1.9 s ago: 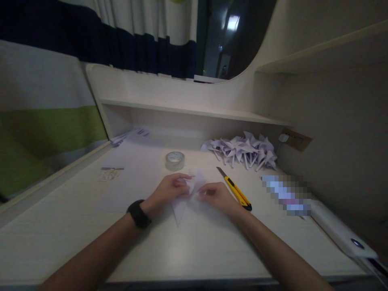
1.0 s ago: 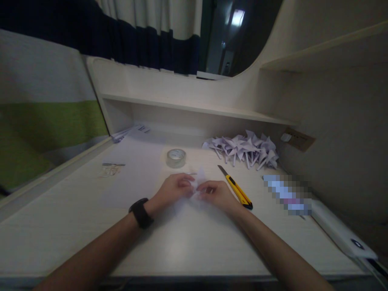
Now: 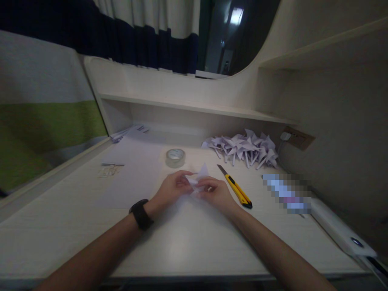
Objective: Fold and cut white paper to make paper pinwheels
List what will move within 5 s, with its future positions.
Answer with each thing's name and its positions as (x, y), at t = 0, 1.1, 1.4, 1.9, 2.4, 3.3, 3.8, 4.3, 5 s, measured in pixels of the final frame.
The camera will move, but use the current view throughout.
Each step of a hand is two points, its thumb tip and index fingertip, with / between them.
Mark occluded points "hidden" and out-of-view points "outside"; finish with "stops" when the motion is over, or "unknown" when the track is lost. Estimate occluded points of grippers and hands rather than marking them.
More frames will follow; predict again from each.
left hand: (193, 188)/(193, 176) (195, 190)/(194, 179) (195, 190)/(193, 179) (195, 193)/(194, 182) (195, 191)/(194, 182) (197, 189)/(195, 181) (196, 188)/(193, 180) (180, 169)/(174, 162) (183, 172)/(179, 170)
right hand: (196, 196)/(196, 188) (195, 198)/(196, 189) (195, 198)/(196, 189) (195, 198)/(196, 190) (196, 195)/(197, 187) (197, 192)/(198, 186) (197, 191)/(198, 184) (202, 184)/(203, 177) (204, 180)/(207, 174)

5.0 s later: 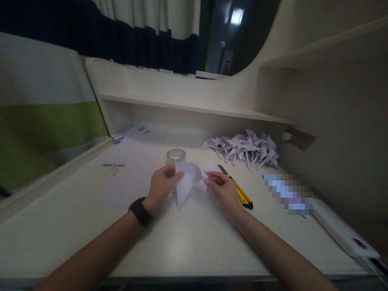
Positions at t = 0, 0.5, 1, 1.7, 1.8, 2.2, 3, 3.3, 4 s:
left hand: (184, 172)/(180, 170) (186, 176)/(181, 177) (192, 184)/(191, 182) (190, 186)/(190, 185) (191, 186)/(193, 183) (188, 181)/(184, 170) (189, 181)/(192, 181) (189, 176)/(193, 181) (193, 185)/(193, 180)

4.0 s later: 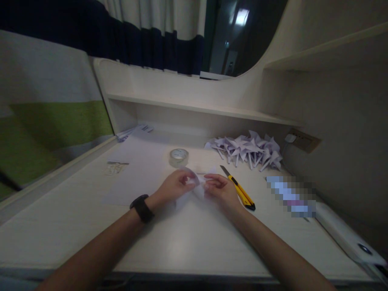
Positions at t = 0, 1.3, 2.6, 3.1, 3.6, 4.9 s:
white paper pinwheel: (197, 183) (197, 184) (197, 183) (201, 180) (196, 176) (206, 168)
left hand: (196, 184)/(196, 180) (192, 184)/(191, 185) (188, 188)/(196, 188) (194, 184)/(199, 182) (185, 189)/(190, 198) (201, 171)/(202, 177)
right hand: (204, 186)/(205, 178) (202, 189)/(202, 182) (202, 189)/(203, 181) (205, 184)/(207, 175) (207, 182)/(214, 169) (212, 184)/(207, 175)

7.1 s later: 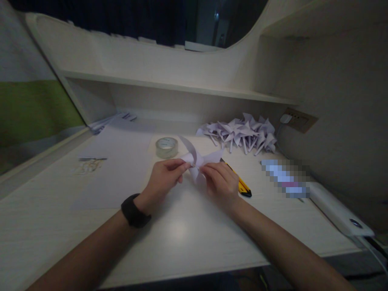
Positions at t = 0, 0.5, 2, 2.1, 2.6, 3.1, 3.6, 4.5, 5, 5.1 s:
left hand: (191, 164)/(190, 171) (192, 164)/(190, 173) (190, 165)/(189, 175) (190, 165)/(189, 176) (190, 168)/(191, 176) (190, 169)/(192, 176) (191, 169)/(193, 177) (189, 170)/(191, 179) (190, 167)/(192, 176) (192, 167)/(192, 175)

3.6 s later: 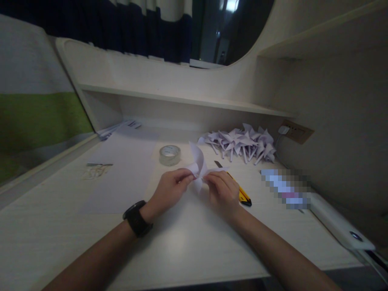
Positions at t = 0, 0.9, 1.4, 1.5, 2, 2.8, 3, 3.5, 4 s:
right hand: (211, 182)/(204, 180) (208, 182)/(202, 181) (204, 185)/(200, 184) (203, 185)/(200, 184) (203, 186)/(200, 184) (205, 186)/(200, 182) (204, 186)/(200, 183) (206, 186)/(201, 182) (203, 181)/(205, 184)

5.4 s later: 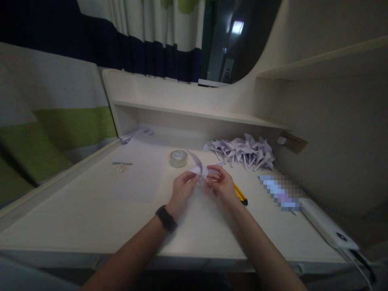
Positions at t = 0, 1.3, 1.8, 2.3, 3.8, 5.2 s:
left hand: (203, 176)/(200, 177) (203, 175)/(201, 180) (202, 176)/(201, 182) (203, 176)/(202, 183) (186, 156)/(194, 163) (195, 169)/(200, 171)
right hand: (205, 179)/(208, 168) (203, 179)/(211, 172) (201, 179)/(210, 173) (204, 178)/(211, 174) (208, 169)/(212, 167) (205, 175)/(204, 174)

